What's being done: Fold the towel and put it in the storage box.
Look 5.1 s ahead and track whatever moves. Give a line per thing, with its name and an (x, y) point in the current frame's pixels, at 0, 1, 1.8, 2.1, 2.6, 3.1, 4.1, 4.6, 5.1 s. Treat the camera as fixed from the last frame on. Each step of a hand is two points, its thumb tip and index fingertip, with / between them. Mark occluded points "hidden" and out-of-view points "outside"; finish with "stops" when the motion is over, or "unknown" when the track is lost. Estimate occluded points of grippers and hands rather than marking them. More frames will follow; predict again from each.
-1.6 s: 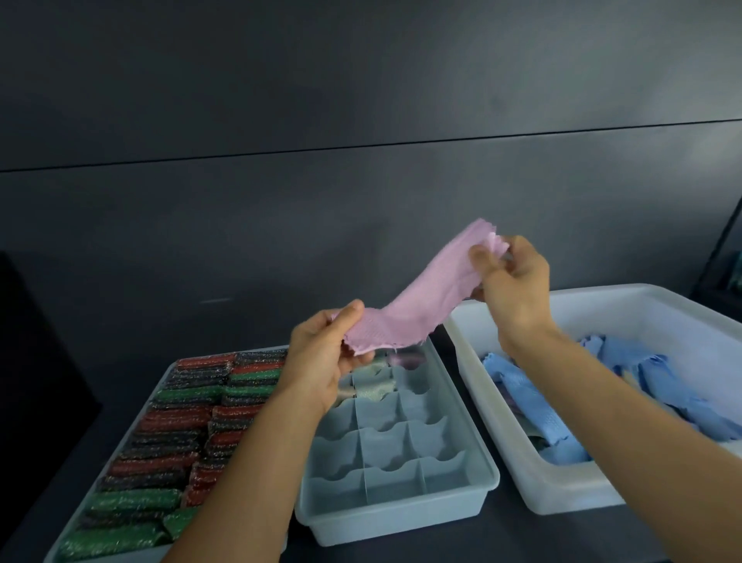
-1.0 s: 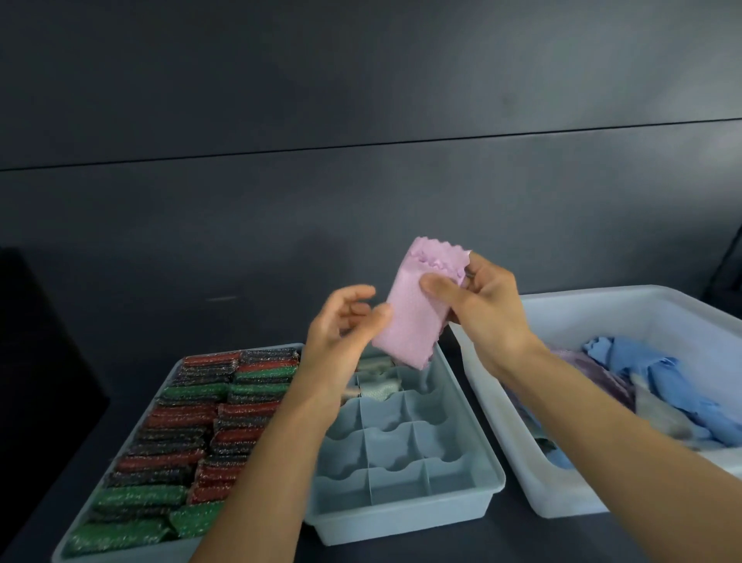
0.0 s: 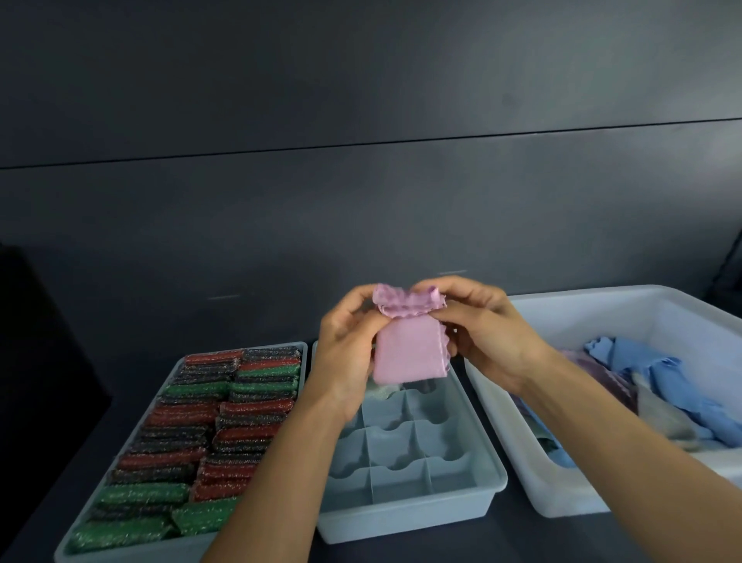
pink towel: (410, 337) (415, 328) (418, 367) (425, 378) stops
blue towel: (540, 433) (540, 433) (540, 433) (540, 433) (549, 399) (558, 409) (482, 292) (429, 313) (394, 306)
left hand: (400, 302)/(405, 301) (386, 316)/(406, 322) (423, 384)/(416, 371) (423, 375)/(422, 367) (424, 377)/(426, 370) (454, 347)/(461, 345) (437, 251)/(438, 246) (384, 231)/(380, 235) (353, 201)/(379, 212)
right hand: (423, 312)/(410, 301) (434, 313)/(419, 317) (421, 363)/(417, 348) (441, 317)/(432, 315) (507, 390)/(529, 375) (504, 396)/(513, 371) (489, 231)/(472, 252) (437, 235)/(439, 238) (400, 236)/(408, 228)

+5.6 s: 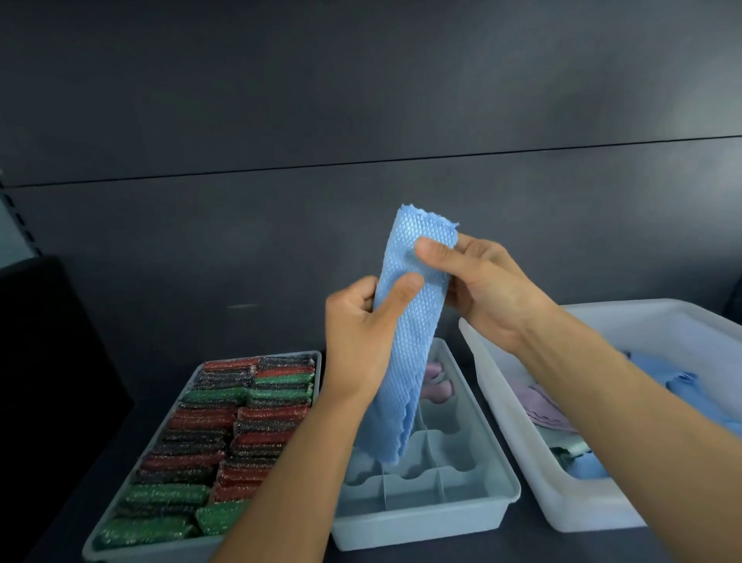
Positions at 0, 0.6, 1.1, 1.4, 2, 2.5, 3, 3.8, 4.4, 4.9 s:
blue towel: (408, 331) (428, 309) (405, 336) (410, 328) (414, 343) (405, 351) (387, 351) (353, 401) (344, 430) (351, 431)
left hand: (417, 278)/(401, 313) (372, 348)/(373, 357) (389, 300)/(402, 310) (383, 296)/(383, 303) (411, 323)/(404, 331) (371, 318)/(390, 320) (377, 342)/(375, 332) (338, 412)/(349, 389) (341, 428)/(344, 403) (506, 386)/(507, 363)
right hand: (414, 249)/(402, 251) (487, 249)/(490, 254) (404, 310)/(409, 338) (418, 306)/(417, 310) (416, 301)/(410, 307) (423, 332)/(413, 339) (400, 342)/(388, 335) (359, 415)/(357, 402) (354, 430)/(348, 422) (539, 373)/(535, 378)

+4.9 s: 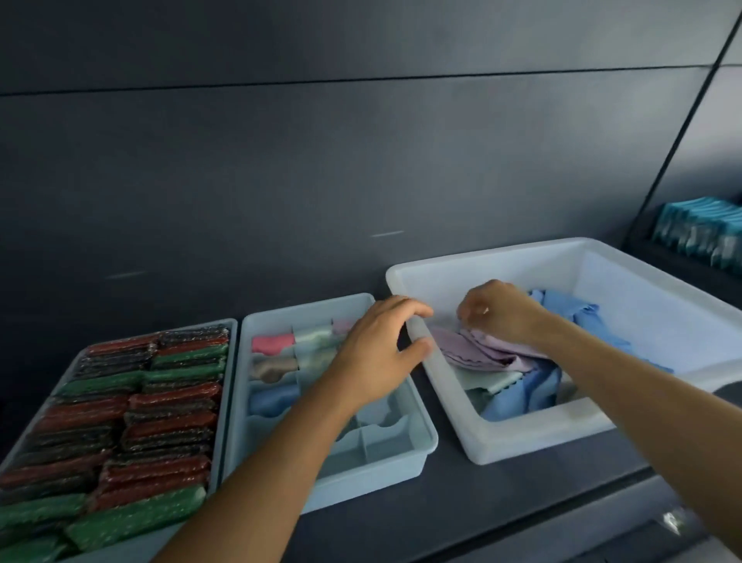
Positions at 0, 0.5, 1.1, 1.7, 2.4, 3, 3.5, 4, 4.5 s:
lilac towel: (466, 352) (483, 320) (359, 243) (251, 333) (233, 315) (337, 261) (313, 301) (279, 297) (330, 286)
left hand: (429, 337)/(431, 312) (454, 337)/(457, 330) (358, 240)/(391, 245) (261, 198)/(304, 208) (270, 173)/(289, 197) (325, 339)/(331, 330) (230, 312)/(249, 325) (266, 258)/(323, 283) (325, 312)/(335, 308)
right hand: (464, 318)/(461, 324) (471, 326)/(479, 338) (369, 305)/(386, 311) (315, 188)/(323, 216) (286, 210)/(287, 185) (387, 137)/(396, 141) (409, 248)/(415, 251) (278, 310)/(305, 306) (346, 235)/(335, 235)

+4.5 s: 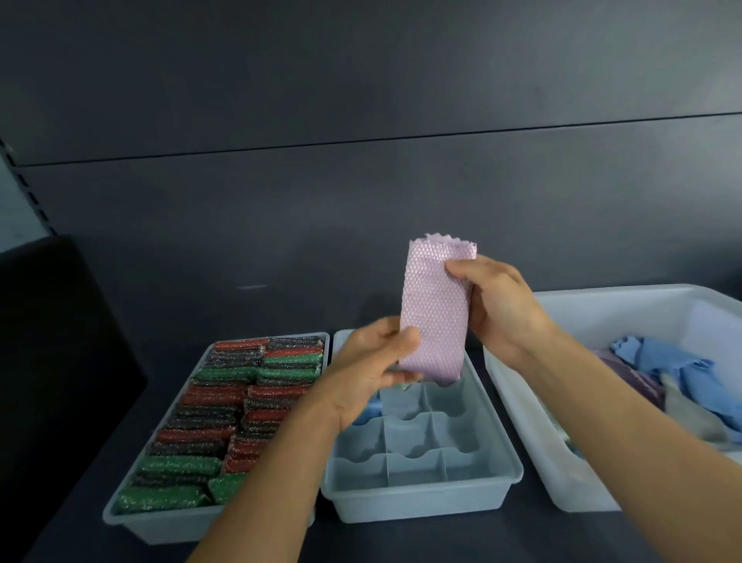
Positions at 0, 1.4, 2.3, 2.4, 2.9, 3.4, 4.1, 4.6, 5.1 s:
lilac towel: (437, 308) (412, 339) (388, 359) (390, 363) (399, 398) (407, 404) stops
pale green towel: (563, 409) (563, 409) (563, 409) (563, 409) (563, 409) (563, 409) (557, 373) (502, 326) (416, 276)
left hand: (425, 331)/(428, 330) (372, 286)/(406, 295) (380, 348)/(385, 350) (383, 368)/(385, 351) (389, 404)/(398, 388) (406, 384)/(409, 367) (513, 348)/(505, 337) (460, 266)/(482, 271) (415, 247)/(411, 255)
right hand: (444, 266)/(435, 265) (435, 313)/(416, 321) (399, 342)/(393, 346) (406, 364)/(402, 346) (408, 394)/(401, 384) (405, 392)/(404, 377) (547, 342)/(560, 346) (505, 300)/(458, 298) (407, 293)/(422, 263)

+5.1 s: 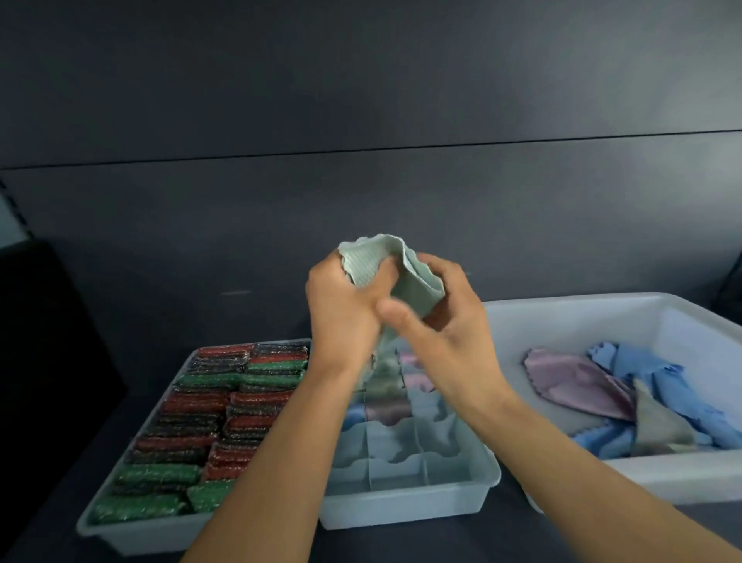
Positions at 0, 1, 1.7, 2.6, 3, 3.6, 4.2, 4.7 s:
pale green towel: (394, 284) (389, 305) (407, 304) (358, 305) (362, 303) (352, 311) (386, 311) (390, 334)
left hand: (395, 256)/(392, 264) (380, 274)/(371, 262) (347, 338)/(350, 349) (365, 279)/(368, 284) (356, 278)/(366, 277) (348, 281)/(358, 267) (382, 303)/(382, 297) (392, 324)/(401, 322)
right hand: (387, 300)/(402, 272) (397, 232)/(394, 254) (468, 240)/(463, 249) (407, 270)/(371, 291) (372, 346)/(388, 316) (383, 336)/(394, 324) (406, 294)/(393, 297) (430, 317)/(390, 312)

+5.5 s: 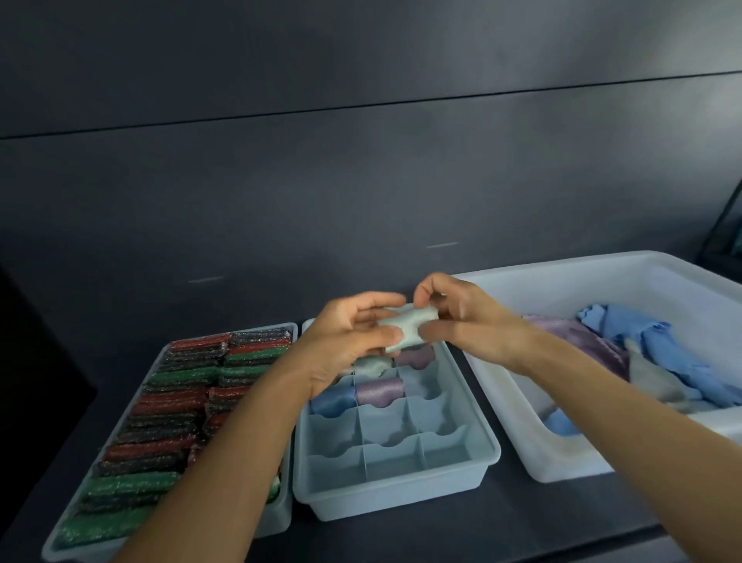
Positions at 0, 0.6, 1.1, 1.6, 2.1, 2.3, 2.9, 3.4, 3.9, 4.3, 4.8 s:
pale green towel: (407, 327) (426, 372) (433, 385) (431, 384) (431, 384) (431, 384) (431, 384) (431, 384) (431, 384) (431, 384) hidden
lilac towel: (583, 342) (583, 342) (583, 342) (542, 334) (515, 274) (452, 283) (389, 345) (394, 296) (381, 304) (356, 302) (379, 309)
left hand: (400, 338)/(408, 307) (427, 385)/(423, 369) (424, 380)/(427, 369) (441, 361)/(437, 354) (465, 291)/(481, 305) (397, 278)/(424, 286) (381, 268)/(390, 272) (352, 236)/(360, 239) (372, 214)/(358, 233) (365, 222)/(354, 231) (349, 219)/(344, 227)
right hand: (422, 332)/(418, 312) (436, 361)/(422, 349) (527, 363)/(525, 346) (540, 347)/(542, 340) (468, 252)/(468, 254) (461, 264)/(453, 262) (409, 282)/(383, 279) (425, 224)/(421, 248) (400, 201)/(415, 216) (387, 212)/(397, 212) (417, 233)/(439, 241)

